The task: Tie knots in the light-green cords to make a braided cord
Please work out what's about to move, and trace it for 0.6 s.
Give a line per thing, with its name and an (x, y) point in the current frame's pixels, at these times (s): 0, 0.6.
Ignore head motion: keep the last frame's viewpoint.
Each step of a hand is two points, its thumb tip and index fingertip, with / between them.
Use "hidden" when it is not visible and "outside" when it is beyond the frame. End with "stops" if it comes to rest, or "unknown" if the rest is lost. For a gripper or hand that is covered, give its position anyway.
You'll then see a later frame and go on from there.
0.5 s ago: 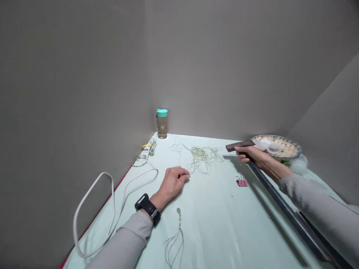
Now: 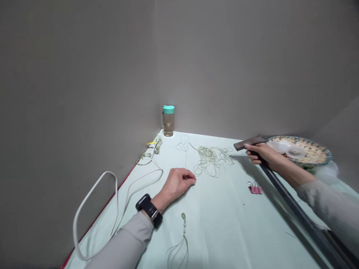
hammer with black handle: (290, 218) (273, 232)

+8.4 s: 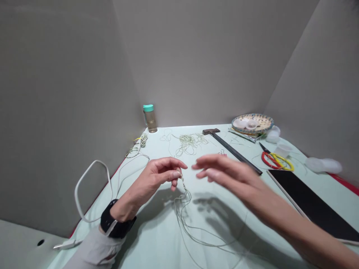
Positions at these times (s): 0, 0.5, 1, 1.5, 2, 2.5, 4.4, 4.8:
light-green braided cord with loose strands: (184, 188) (181, 189) (177, 174) (175, 169) (174, 170) stops
left hand: (183, 172)/(184, 169) (184, 174)/(182, 180) (176, 153)/(176, 156) (177, 151)/(176, 154) (178, 152)/(177, 155) (178, 152)/(177, 156) (173, 167)/(174, 174) (176, 171)/(175, 176)
right hand: (201, 177)/(193, 176) (178, 182)/(182, 190) (172, 165)/(174, 173) (172, 166)/(174, 174) (172, 168)/(174, 176) (171, 170)/(174, 177) (204, 180)/(204, 186) (171, 162)/(175, 161)

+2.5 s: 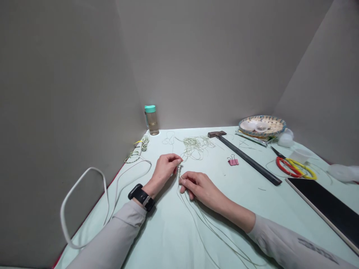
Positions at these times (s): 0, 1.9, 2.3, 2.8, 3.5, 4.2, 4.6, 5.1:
light-green braided cord with loose strands: (179, 178) (181, 178) (180, 180) (181, 177) (201, 190) (200, 204) (200, 201) (196, 195)
left hand: (184, 157)/(183, 161) (179, 175)/(181, 182) (183, 179)/(182, 185) (182, 177)/(183, 185) (187, 175)/(191, 174) (199, 195)/(209, 208) (200, 198)/(205, 204) (197, 189)/(200, 197)
right hand: (178, 178)/(180, 187) (219, 192)/(218, 199) (176, 168)/(181, 167) (174, 163)/(175, 163) (198, 173)/(196, 171) (196, 181)/(196, 177) (195, 179)/(196, 175) (198, 171)/(194, 166)

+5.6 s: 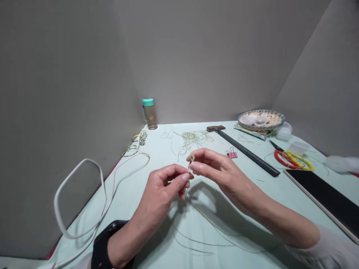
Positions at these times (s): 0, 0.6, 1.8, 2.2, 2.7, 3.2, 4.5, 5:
light-green braided cord with loose strands: (187, 179) (181, 168) (212, 184) (216, 198) (216, 196) (215, 196) (203, 187) (205, 189)
left hand: (193, 174)/(193, 182) (184, 163)/(184, 172) (213, 179)/(210, 187) (214, 193)/(214, 203) (213, 194)/(217, 205) (213, 194)/(218, 199) (202, 188)/(206, 189) (202, 187)/(205, 187)
right hand: (190, 164)/(191, 167) (179, 153)/(180, 158) (223, 156)/(222, 166) (227, 171)/(226, 177) (227, 167)/(228, 176) (223, 168)/(224, 176) (198, 204)/(209, 203) (204, 195)/(208, 204)

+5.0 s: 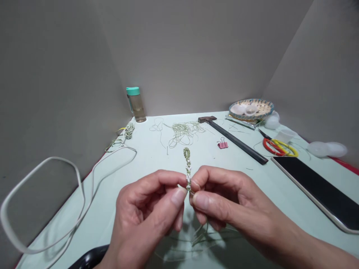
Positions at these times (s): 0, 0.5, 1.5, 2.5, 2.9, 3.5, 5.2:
light-green braided cord with loose strands: (188, 187) (187, 184) (182, 180) (164, 158) (166, 156) (167, 157) (165, 173)
left hand: (186, 185)/(189, 184) (189, 184)/(189, 187) (184, 176)/(185, 187) (167, 153)/(167, 161) (170, 151)/(170, 160) (169, 152)/(169, 161) (172, 158)/(171, 165)
right hand: (186, 196)/(192, 204) (190, 192)/(203, 209) (183, 167)/(186, 171) (161, 143)/(163, 147) (162, 142)/(164, 147) (162, 143)/(164, 148) outside/(151, 221)

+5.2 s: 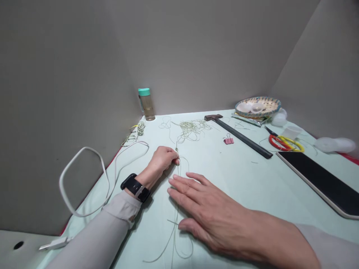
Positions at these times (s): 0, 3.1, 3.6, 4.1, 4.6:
light-green braided cord with loose strands: (178, 161) (179, 154) (177, 155) (174, 154) (175, 151)
right hand: (177, 234)/(167, 198) (204, 207)/(189, 207) (174, 148)/(179, 149) (170, 144)/(173, 143) (171, 140)/(173, 139)

